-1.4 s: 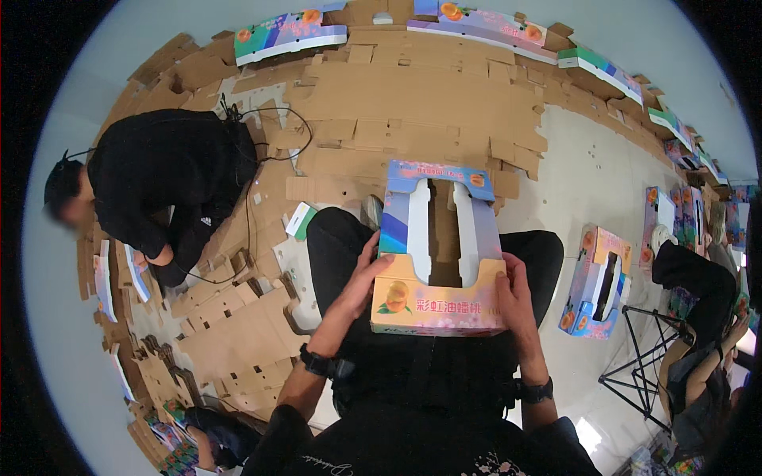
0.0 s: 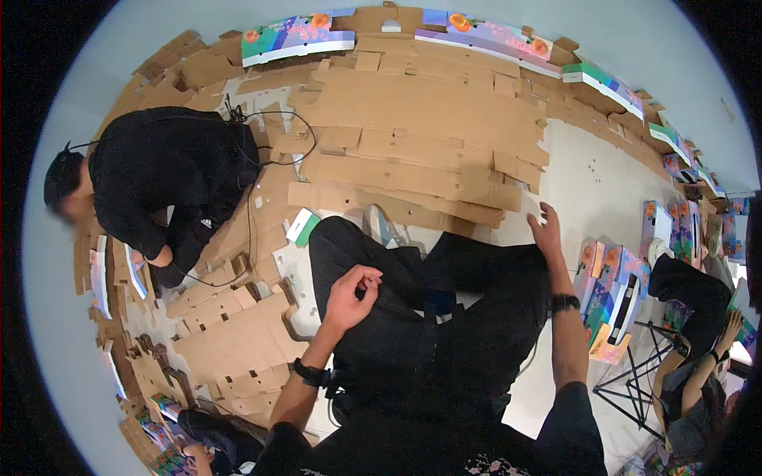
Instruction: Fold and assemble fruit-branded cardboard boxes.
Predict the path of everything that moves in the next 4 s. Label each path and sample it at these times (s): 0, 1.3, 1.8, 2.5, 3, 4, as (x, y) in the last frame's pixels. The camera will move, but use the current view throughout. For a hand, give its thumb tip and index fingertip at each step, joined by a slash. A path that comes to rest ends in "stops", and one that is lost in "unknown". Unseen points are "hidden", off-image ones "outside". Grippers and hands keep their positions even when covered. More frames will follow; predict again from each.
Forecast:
peach-print cardboard box blank: (405, 152) (374, 183) (346, 186) (431, 288) (429, 284) (442, 271)
left hand: (373, 284)/(378, 276) (342, 225)/(339, 211) (305, 292)/(282, 237) (311, 317)/(322, 293) (337, 373)/(306, 305) (391, 344)/(342, 287)
right hand: (528, 217)/(542, 204) (387, 293)/(370, 291) (438, 262)/(447, 242) (494, 371)/(504, 350) (488, 365)/(500, 345) (573, 327)/(565, 302)

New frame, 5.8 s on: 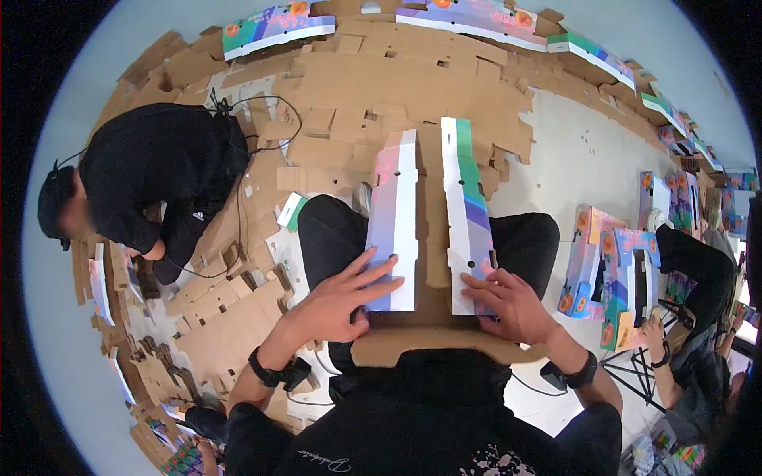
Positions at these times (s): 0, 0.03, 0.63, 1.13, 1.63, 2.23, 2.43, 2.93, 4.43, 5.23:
peach-print cardboard box blank: (431, 244) (432, 244) (428, 231) (431, 228) (430, 226) (430, 224) (431, 224) (424, 140) (441, 169) (435, 249)
left hand: (365, 314)/(403, 279) (362, 315)/(402, 280) (388, 302)/(384, 275) (394, 274)/(369, 238) (388, 271)/(371, 236) (389, 269)/(375, 236) (388, 269)/(375, 235) (329, 226)/(276, 178) (351, 178)/(372, 133) (370, 331)/(362, 303)
right hand: (486, 320)/(470, 288) (487, 320)/(469, 289) (508, 295)/(504, 263) (495, 260)/(487, 256) (494, 251)/(499, 235) (496, 246)/(496, 235) (485, 248)/(475, 251) (508, 272)/(545, 206) (498, 215)/(517, 167) (518, 310)/(541, 285)

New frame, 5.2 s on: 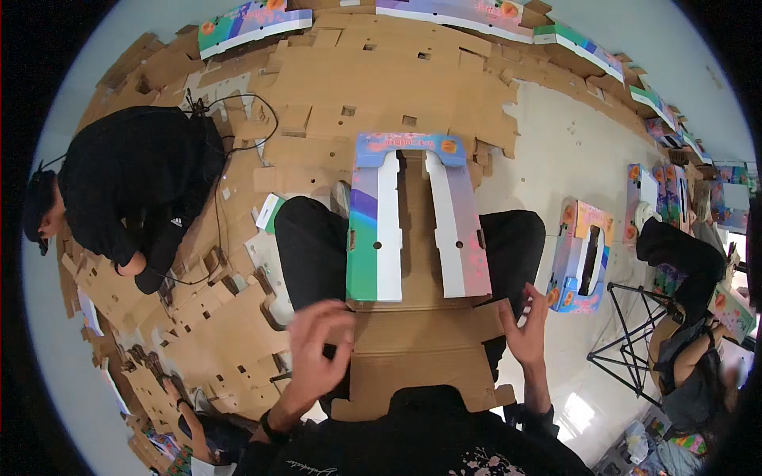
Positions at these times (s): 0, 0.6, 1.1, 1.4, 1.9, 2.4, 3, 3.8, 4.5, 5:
peach-print cardboard box blank: (417, 250) (420, 247) (418, 247) (416, 238) (419, 236) (416, 230) (415, 218) (416, 217) (416, 217) (424, 180)
left hand: (352, 339)/(343, 310) (356, 341)/(346, 306) (370, 337)/(344, 293) (379, 318)/(353, 262) (351, 313)/(349, 270) (365, 293)/(348, 261) (373, 269)/(355, 247) (355, 239)/(353, 226) (359, 235)/(341, 218) (414, 267)/(362, 220)
right hand: (504, 311)/(528, 284) (461, 343)/(471, 312) (463, 330)/(488, 295) (459, 302)/(473, 293) (482, 314)/(482, 299) (476, 307)/(487, 276) (479, 244)/(472, 244) (481, 239)/(479, 229) (476, 237)/(480, 224) (467, 259)/(494, 224)

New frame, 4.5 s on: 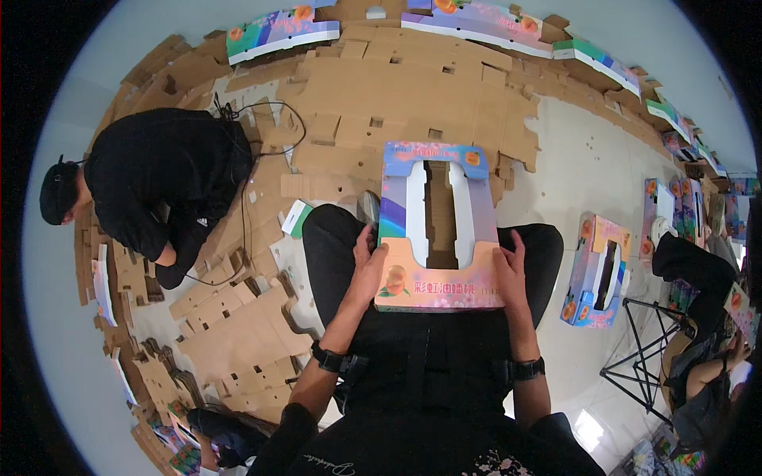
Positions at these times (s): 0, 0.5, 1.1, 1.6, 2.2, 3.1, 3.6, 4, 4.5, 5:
peach-print cardboard box blank: (439, 228) (450, 193) (612, 273) (617, 280) stops
left hand: (385, 244)/(367, 227) (438, 275)/(390, 228) (370, 276)/(370, 261) (354, 263)/(355, 255) (350, 254)/(350, 248) (334, 273)/(333, 260) (324, 280)/(322, 269) (261, 298)/(264, 295) (308, 283)/(310, 279) (300, 199)/(296, 199)
right hand: (497, 249)/(501, 236) (489, 268)/(515, 236) (602, 291)/(623, 287) (539, 214)/(551, 201) (496, 217)/(500, 206) (528, 305)/(529, 294) (500, 281)/(503, 270) (497, 277)/(499, 263) (544, 280)/(543, 270) (517, 230)/(524, 225)

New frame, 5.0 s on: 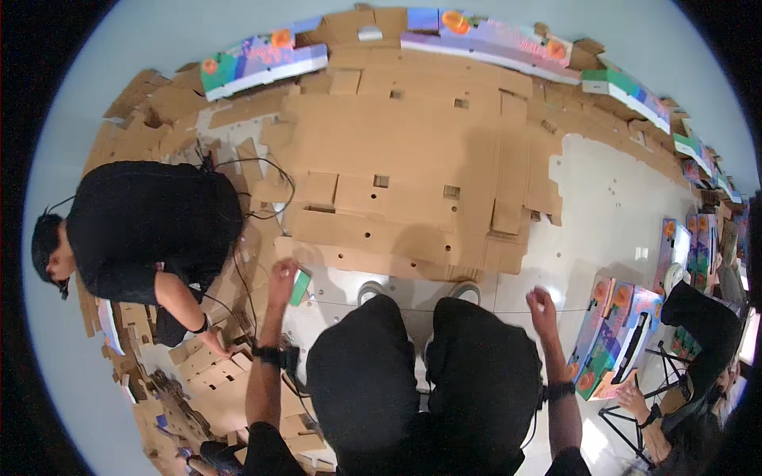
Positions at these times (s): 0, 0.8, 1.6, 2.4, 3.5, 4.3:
peach-print cardboard box blank: (417, 167) (426, 159) (458, 185) (458, 188) (456, 174) (462, 174)
stack of flat brown cardboard blanks: (417, 164) (419, 159) (436, 181) (438, 183) (445, 164) (445, 164)
black cable: (293, 186) (293, 186) (298, 181) (277, 169) stops
left hand: (295, 264)/(291, 260) (323, 213)/(300, 216) (295, 208)/(284, 204) (266, 187)/(263, 186) (309, 247)/(309, 235) (253, 331)/(254, 320)
right hand: (528, 296)/(536, 287) (527, 250)/(539, 246) (552, 257)/(560, 252) (551, 258)/(556, 255) (540, 260)/(558, 255) (549, 234)/(553, 228)

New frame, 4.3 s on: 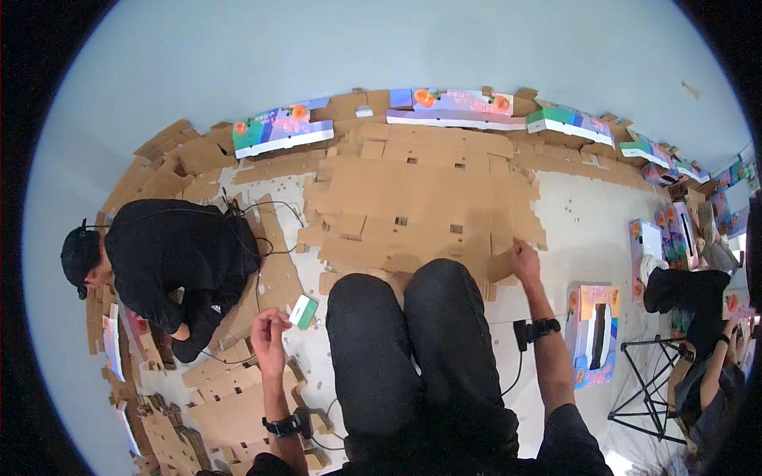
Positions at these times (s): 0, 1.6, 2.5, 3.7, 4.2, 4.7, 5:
peach-print cardboard box blank: (431, 208) (417, 195) (410, 262) (438, 274) (433, 266) (431, 270) (407, 283)
left hand: (276, 319)/(277, 311) (428, 329)/(426, 285) (416, 328)/(421, 297) (433, 336)/(432, 307) (429, 333)/(425, 305) (403, 391)/(404, 372) (393, 435)/(387, 414)
right hand: (511, 249)/(515, 246) (487, 298)/(449, 283) (510, 378)/(507, 374) (506, 426)/(509, 426) (508, 429)/(513, 427) (548, 369)/(567, 349) (516, 405)/(518, 376)

